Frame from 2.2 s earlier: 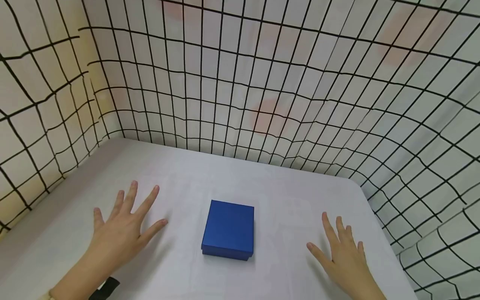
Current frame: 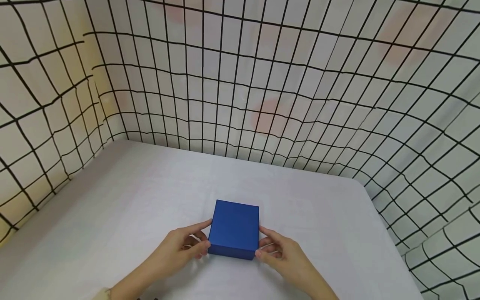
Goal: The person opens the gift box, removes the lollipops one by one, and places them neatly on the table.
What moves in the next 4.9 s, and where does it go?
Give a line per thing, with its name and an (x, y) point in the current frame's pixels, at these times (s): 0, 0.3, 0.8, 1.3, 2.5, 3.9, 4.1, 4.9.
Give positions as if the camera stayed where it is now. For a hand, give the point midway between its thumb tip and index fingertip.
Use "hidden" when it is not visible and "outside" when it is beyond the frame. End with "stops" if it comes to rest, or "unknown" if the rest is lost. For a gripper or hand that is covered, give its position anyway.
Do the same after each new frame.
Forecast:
blue gift box lid: (235, 226) (239, 226) (241, 224) (242, 217) (179, 210) (141, 222) stops
left hand: (217, 231) (220, 231) (223, 228) (222, 223) (155, 222) (118, 228) (120, 227) (130, 228)
right hand: (260, 238) (264, 239) (266, 237) (267, 229) (212, 223) (177, 233) (175, 234) (172, 233)

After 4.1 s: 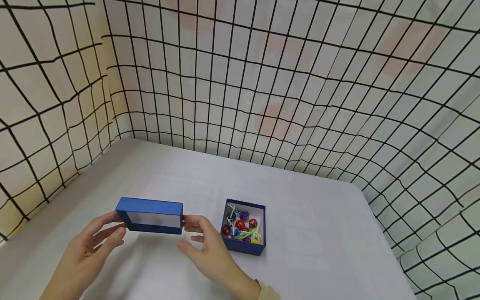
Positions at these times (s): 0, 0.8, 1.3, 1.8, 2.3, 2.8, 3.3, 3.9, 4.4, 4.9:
blue gift box lid: (151, 215) (153, 215) (158, 217) stops
left hand: (131, 220) (139, 221) (143, 224) (143, 224) (143, 224) (144, 225) (139, 220) (191, 216) (220, 221) (228, 225)
right hand: (183, 227) (180, 227) (183, 229) (183, 230) (183, 231) (182, 233) (183, 232) (227, 216) (245, 203) (241, 207)

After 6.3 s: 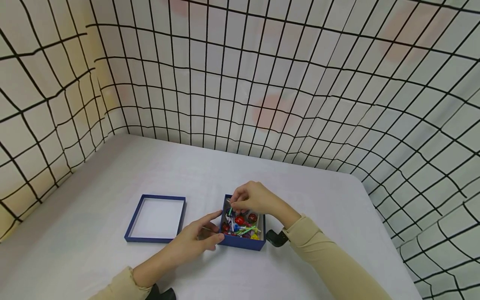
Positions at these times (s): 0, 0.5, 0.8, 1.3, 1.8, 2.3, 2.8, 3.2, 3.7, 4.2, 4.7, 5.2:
red lollipop with green stick: (226, 226) (227, 224) (228, 221) (234, 213) (257, 207) (277, 203) (284, 205) (285, 207) (283, 206) (284, 202) (286, 199) (285, 198)
left hand: (227, 223) (227, 223) (227, 223) (227, 224) (227, 224) (226, 220) (225, 220) (225, 219) (225, 219) (228, 215) (231, 211) (231, 211)
right hand: (235, 206) (238, 208) (241, 208) (255, 203) (279, 202) (298, 202) (304, 205) (303, 206) (301, 209) (301, 206) (303, 201) (302, 197)

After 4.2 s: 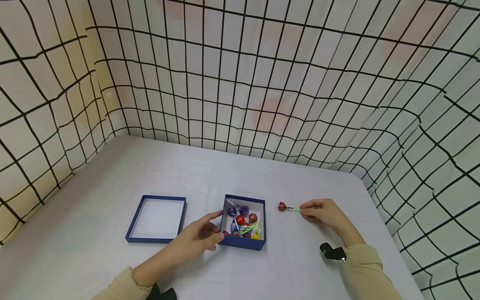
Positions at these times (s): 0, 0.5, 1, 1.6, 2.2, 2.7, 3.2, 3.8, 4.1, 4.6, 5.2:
red lollipop with green stick: hidden hidden hidden hidden hidden (242, 227) (242, 227) (243, 227) (242, 227) (241, 225) (250, 217)
right hand: (302, 210) (305, 205) (303, 201) (289, 199) (272, 212) (266, 217) (263, 219) (261, 221) (262, 220) (264, 217) (276, 210)

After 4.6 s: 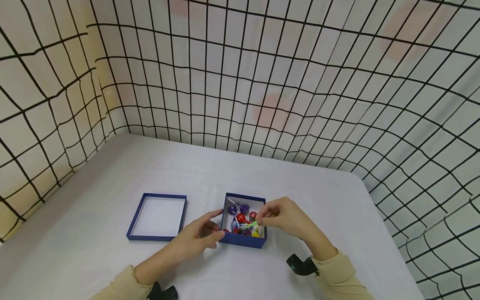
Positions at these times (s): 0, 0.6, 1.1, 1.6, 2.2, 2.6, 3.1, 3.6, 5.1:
red lollipop with green stick: (237, 229) (247, 222) (258, 215) (273, 210) (284, 209) (287, 211) (285, 214) stops
right hand: (261, 221) (273, 215) (285, 210) (298, 207) (308, 208) (309, 211) (305, 216) (306, 217) (309, 216)

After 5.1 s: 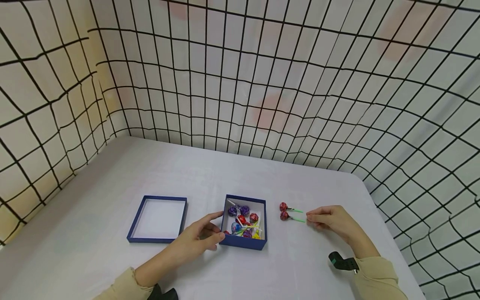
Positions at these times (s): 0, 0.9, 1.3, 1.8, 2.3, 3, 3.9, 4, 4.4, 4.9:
right hand: (309, 217) (285, 208) (269, 211) (255, 217) (248, 226) (245, 228) (243, 227) (243, 227) (244, 221) (254, 208)

